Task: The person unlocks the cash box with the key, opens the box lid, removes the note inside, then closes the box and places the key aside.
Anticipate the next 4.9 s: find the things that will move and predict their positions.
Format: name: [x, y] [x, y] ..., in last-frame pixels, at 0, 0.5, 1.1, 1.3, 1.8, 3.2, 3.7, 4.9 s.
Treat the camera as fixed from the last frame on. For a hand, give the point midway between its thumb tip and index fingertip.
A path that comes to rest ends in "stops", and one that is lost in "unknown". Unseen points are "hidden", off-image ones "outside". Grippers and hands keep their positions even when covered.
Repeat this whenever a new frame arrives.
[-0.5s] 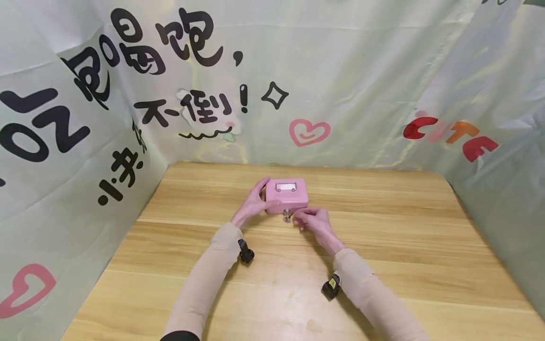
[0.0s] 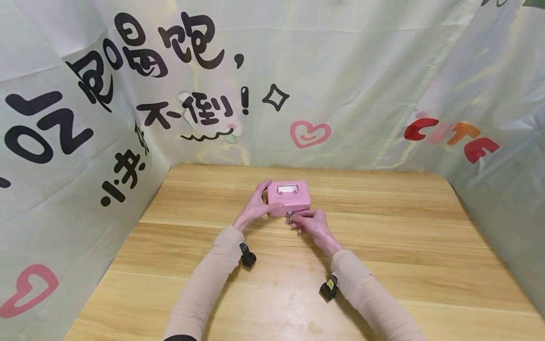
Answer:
right hand: [297, 217] [296, 218] [298, 218] [297, 219] [298, 219] [313, 201] [314, 203] [317, 194]

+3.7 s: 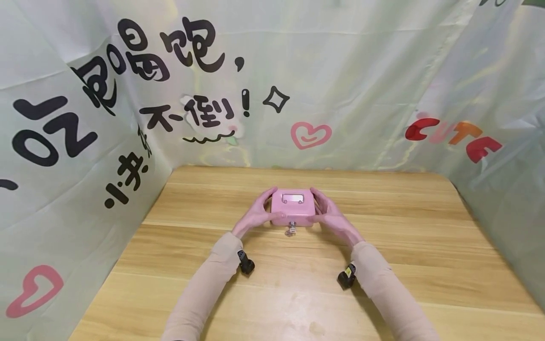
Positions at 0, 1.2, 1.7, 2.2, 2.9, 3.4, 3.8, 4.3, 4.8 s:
left hand: [285, 202] [280, 196] [279, 194] [280, 189] [281, 191] [283, 200] [286, 206] stops
right hand: [315, 204] [318, 195] [322, 190] [320, 187] [322, 187] [325, 190] [319, 194] [308, 200] [302, 203]

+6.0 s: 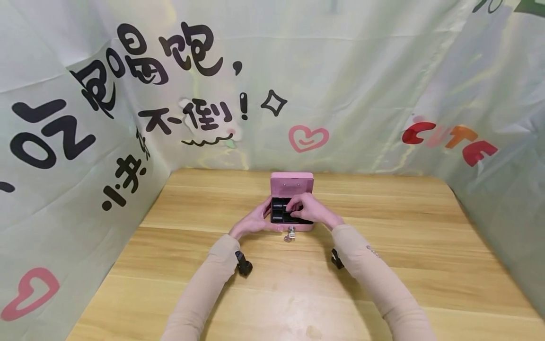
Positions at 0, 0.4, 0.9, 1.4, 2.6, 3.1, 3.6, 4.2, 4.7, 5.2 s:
black plastic coin tray: [290, 211] [290, 211] [291, 210] [291, 208] [334, 205] stops
right hand: [294, 215] [294, 215] [295, 214] [296, 211] [338, 209] [343, 207] [342, 206] stops

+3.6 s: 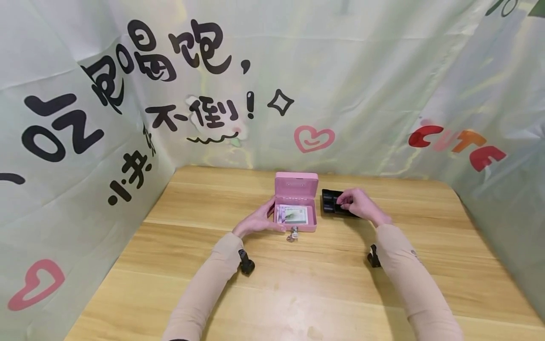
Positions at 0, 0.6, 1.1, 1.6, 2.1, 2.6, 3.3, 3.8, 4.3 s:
right hand: [347, 207] [346, 206] [345, 206] [343, 205] [336, 204] [318, 208] [301, 209] stops

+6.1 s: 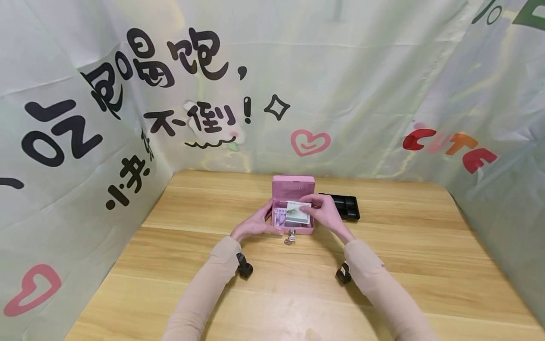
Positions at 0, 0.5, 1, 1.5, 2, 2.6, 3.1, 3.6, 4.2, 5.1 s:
folded green banknote: [298, 212] [307, 213] [324, 223] [334, 231] [333, 236] stops
right hand: [304, 206] [316, 207] [332, 216] [342, 224] [340, 229] [339, 231] [339, 229] [338, 230] [341, 228] [339, 213]

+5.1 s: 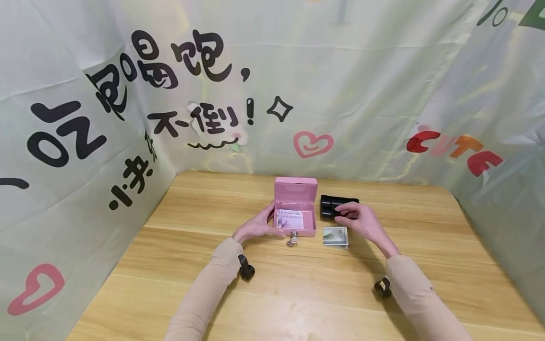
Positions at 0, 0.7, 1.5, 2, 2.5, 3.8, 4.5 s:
right hand: [341, 216] [316, 208] [299, 216] [298, 218] [298, 218] [305, 218] [306, 206]

